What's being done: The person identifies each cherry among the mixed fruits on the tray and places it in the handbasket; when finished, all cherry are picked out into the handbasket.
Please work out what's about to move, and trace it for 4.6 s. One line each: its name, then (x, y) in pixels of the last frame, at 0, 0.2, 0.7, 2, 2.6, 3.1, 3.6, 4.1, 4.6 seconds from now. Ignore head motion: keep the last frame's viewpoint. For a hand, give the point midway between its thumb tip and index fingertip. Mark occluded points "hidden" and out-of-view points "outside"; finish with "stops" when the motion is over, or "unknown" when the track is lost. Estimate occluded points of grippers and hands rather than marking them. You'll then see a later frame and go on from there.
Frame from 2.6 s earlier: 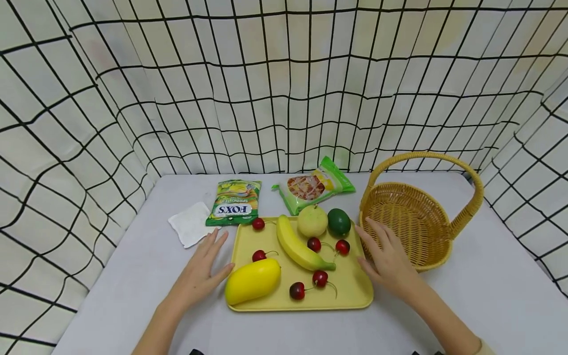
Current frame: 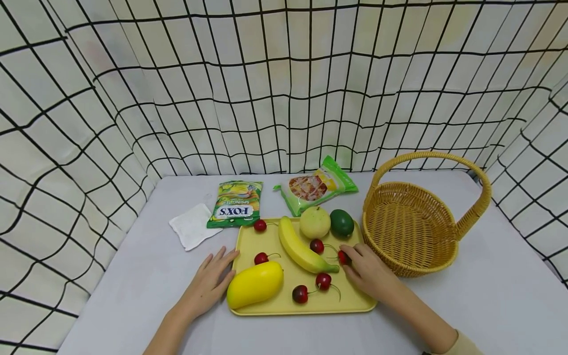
dark red cherry: (343, 257) (344, 257) (345, 258) (374, 235) (381, 231) (382, 230) (380, 229) (377, 230) (375, 230)
right hand: (330, 256) (330, 257) (331, 258) (360, 235) (366, 230) (368, 228) (367, 228) (364, 231) (363, 231)

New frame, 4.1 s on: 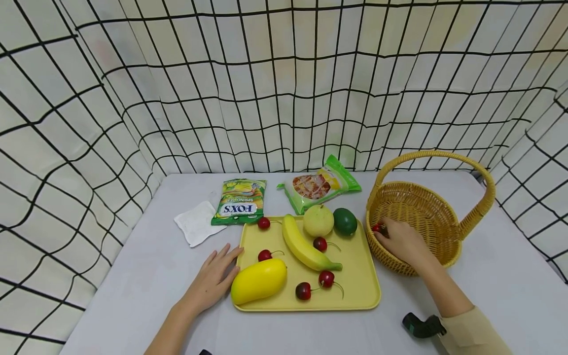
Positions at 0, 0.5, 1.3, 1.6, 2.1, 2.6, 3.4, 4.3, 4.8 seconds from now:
right hand: (366, 229) (365, 229) (361, 225) (351, 223) (323, 224) (293, 230) (267, 232) (256, 225) (253, 226)

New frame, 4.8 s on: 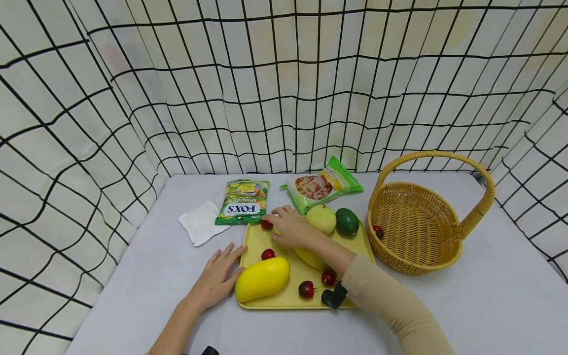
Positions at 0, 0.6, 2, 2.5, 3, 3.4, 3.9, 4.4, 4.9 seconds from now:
dark red cherry: (266, 224) (266, 225) (269, 227) (274, 227) (284, 229) (292, 237) (316, 242) (343, 231) (367, 222)
right hand: (256, 226) (253, 228) (255, 228) (259, 229) (268, 231) (277, 239) (299, 242) (325, 233) (350, 223)

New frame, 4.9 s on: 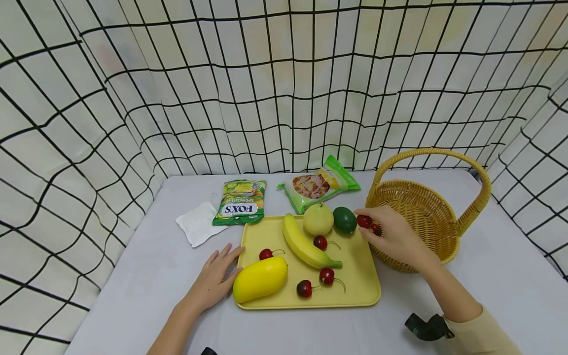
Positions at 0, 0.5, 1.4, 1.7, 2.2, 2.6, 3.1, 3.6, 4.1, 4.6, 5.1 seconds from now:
dark red cherry: (364, 221) (380, 215) (381, 229) (381, 232) (380, 234) (380, 235) hidden hidden hidden hidden (381, 238)
right hand: (347, 222) (363, 215) (365, 230) (365, 233) (365, 235) (365, 234) (366, 231) (363, 226) (350, 229) (332, 238) (321, 242)

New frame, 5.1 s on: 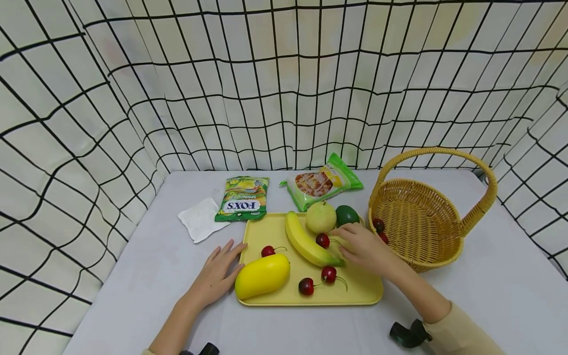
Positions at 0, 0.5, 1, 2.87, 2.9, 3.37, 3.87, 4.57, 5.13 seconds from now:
dark red cherry: (322, 241) (322, 241) (325, 245) (345, 234) (347, 234) (363, 231) (380, 229) (393, 231) (389, 238)
right hand: (323, 241) (314, 243) (313, 244) (332, 237) (333, 236) (350, 232) (365, 229) (376, 231) (373, 239)

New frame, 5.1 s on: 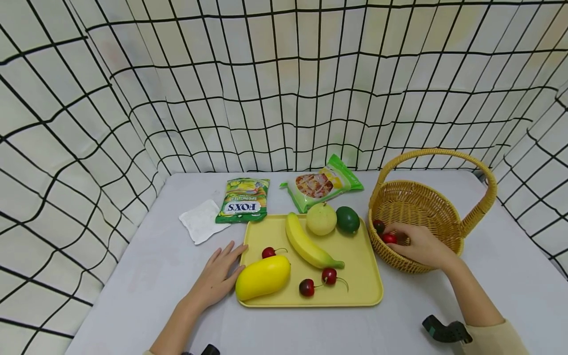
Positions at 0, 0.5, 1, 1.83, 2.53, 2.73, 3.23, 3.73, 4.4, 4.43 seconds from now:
right hand: (374, 240) (374, 244) (373, 243) (374, 236) (360, 233) (352, 238) (333, 254) (318, 267) (303, 281) (302, 282)

